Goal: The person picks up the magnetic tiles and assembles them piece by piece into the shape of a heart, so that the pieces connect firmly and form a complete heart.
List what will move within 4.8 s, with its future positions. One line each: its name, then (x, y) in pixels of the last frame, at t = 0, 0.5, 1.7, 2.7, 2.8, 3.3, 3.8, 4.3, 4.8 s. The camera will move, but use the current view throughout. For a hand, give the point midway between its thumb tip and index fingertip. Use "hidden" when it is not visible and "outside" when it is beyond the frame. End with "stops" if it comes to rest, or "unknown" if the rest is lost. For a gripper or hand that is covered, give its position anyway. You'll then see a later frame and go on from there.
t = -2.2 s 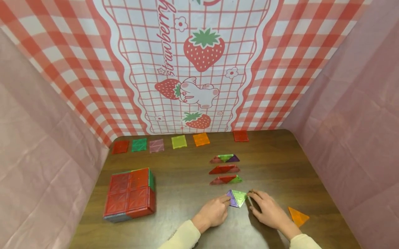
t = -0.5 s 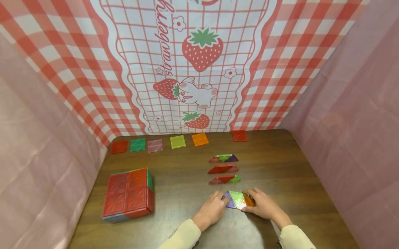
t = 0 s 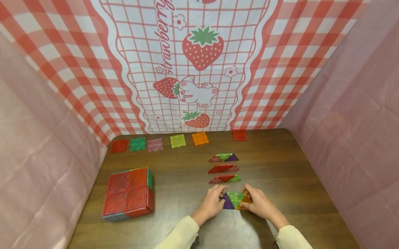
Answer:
orange triangle tile: (245, 201) (242, 189) (241, 189) hidden hidden hidden hidden hidden hidden
purple and green triangle tile pair: (233, 201) (229, 191) stops
yellow-green square tile: (178, 141) (178, 141) (178, 141) (178, 141) (179, 141) (179, 144) (181, 169) (186, 169) (191, 179)
left hand: (230, 194) (226, 190) (224, 186) (185, 150) (184, 150) (183, 158) (193, 179) (192, 171) (196, 181)
right hand: (244, 198) (238, 189) stops

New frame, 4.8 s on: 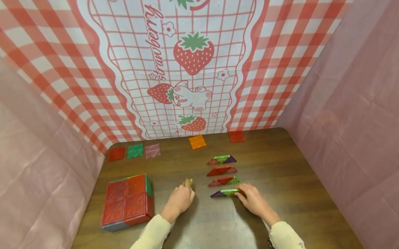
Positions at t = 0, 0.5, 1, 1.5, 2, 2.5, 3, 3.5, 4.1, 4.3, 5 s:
purple and green triangle tile pair: (224, 193) (220, 194) (216, 194) (215, 195) (214, 197) (212, 195) (212, 193) (212, 193) (206, 192) stops
yellow-green square tile: (189, 183) (197, 191) (202, 195) (204, 197) (201, 201) (195, 192) (202, 195) (197, 200) (191, 200) stops
pink, red and green tile trapezoid: (224, 181) (224, 181) (224, 181) (224, 181) (224, 181) (224, 181) (224, 181) (224, 181) (219, 181) (219, 182) (237, 191)
left hand: (194, 184) (201, 192) (206, 196) (209, 198) (207, 200) (198, 195) (205, 197) (204, 199) (199, 198) stops
right hand: (238, 191) (233, 193) (228, 193) (226, 193) (225, 193) (225, 193) (222, 195) (222, 194) (227, 179) (229, 179) (247, 190)

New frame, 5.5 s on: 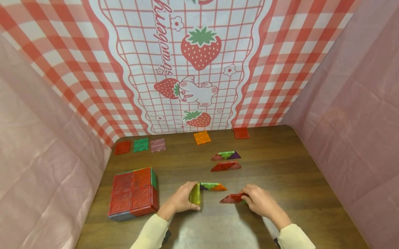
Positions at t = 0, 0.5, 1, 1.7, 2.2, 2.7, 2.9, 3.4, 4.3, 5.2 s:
orange triangle tile: (220, 187) (223, 187) (229, 185) (238, 184) stops
purple and green triangle tile pair: (209, 186) (213, 186) (217, 185) (222, 186) (222, 186) (222, 186) (222, 186) (222, 186) (222, 186) hidden
yellow-green square tile: (196, 194) (200, 194) (204, 193) (213, 193) stops
pink, red and green tile trapezoid: (234, 199) (216, 203) (218, 204) (220, 205) (222, 205) (222, 205) (221, 205) (221, 205) (222, 206) (228, 205)
pink square tile: (158, 145) (158, 145) (158, 145) (158, 145) (158, 144) (163, 153) (165, 156) (177, 167) (218, 186) (224, 194)
left hand: (203, 195) (207, 195) (212, 194) (194, 168) (170, 149) unknown
right hand: (243, 196) (225, 201) (224, 203) (227, 205) (231, 204) (231, 204) (231, 204) (231, 205) (238, 208) (238, 207)

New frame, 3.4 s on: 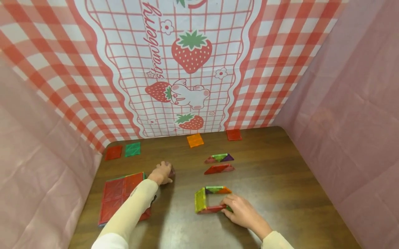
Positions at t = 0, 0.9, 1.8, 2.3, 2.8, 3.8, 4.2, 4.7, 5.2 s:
pink, red and green tile trapezoid: (215, 208) (216, 209) (222, 208) (222, 209) (224, 207) (229, 206) stops
pink square tile: (170, 171) (211, 189) (218, 197) (217, 198) (221, 195) (227, 193) stops
orange square tile: (195, 140) (195, 140) (195, 140) (195, 140) (195, 140) (195, 140) (196, 140) (192, 160) (192, 165)
left hand: (175, 174) (216, 185) (223, 193) (222, 196) (222, 195) (195, 148) (199, 151) (195, 160) (194, 165)
right hand: (225, 208) (231, 210) (232, 209) (232, 209) (235, 207) (242, 209) stops

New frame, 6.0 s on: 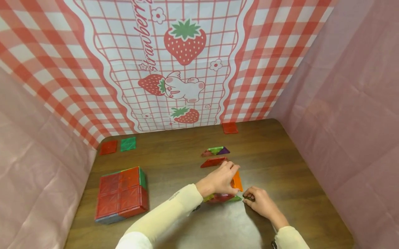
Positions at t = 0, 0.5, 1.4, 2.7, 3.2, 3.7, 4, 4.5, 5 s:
yellow-green square tile: (209, 198) hidden hidden (206, 186) (203, 188) (204, 188) (202, 186) (207, 183) (211, 176)
pink, red and green tile trapezoid: (224, 199) (224, 199) (224, 199) (221, 198) (215, 199) (213, 199) (209, 198) (217, 199) (220, 192)
orange square tile: (237, 181) (236, 186) (234, 185) (233, 187) hidden hidden hidden (235, 207) (229, 210)
red-topped box of magnetic tiles: (122, 194) (122, 194) (122, 194) (122, 194) (122, 194) (121, 193) (129, 194) (159, 204) (175, 208)
left hand: (241, 178) (240, 184) (239, 180) (217, 184) (177, 160) (106, 180) (117, 183) (147, 192) (161, 192)
right hand: (246, 198) (247, 196) (238, 185) (234, 187) (221, 188) (214, 188) (212, 187) (219, 181) (225, 179)

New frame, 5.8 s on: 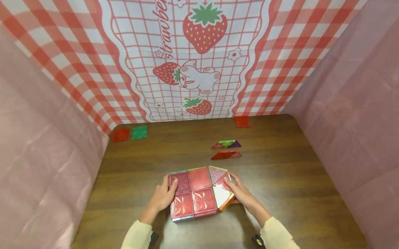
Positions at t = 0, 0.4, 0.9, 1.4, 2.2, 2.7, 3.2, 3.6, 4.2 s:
yellow-green square tile: (218, 168) (219, 168) (218, 163) (212, 159) (205, 152) stops
pink, red and green tile trapezoid: (221, 187) (221, 186) (218, 180) (212, 174) (206, 168) stops
orange square tile: (227, 204) (226, 203) (219, 200) (214, 193) (208, 184) stops
red-topped box of magnetic tiles: (193, 194) (193, 192) (190, 185) (185, 179) (178, 174) stops
red tile trapezoid: (226, 155) (226, 155) (226, 155) (226, 155) (226, 155) (228, 155) (233, 159) (242, 175) (238, 191)
left hand: (178, 176) (178, 174) (178, 167) (173, 165) (166, 160) (167, 158) (168, 157) (197, 167) (237, 193)
right hand: (231, 174) (231, 173) (229, 170) (222, 167) (237, 152) (240, 156) (248, 162) (256, 175) (245, 188)

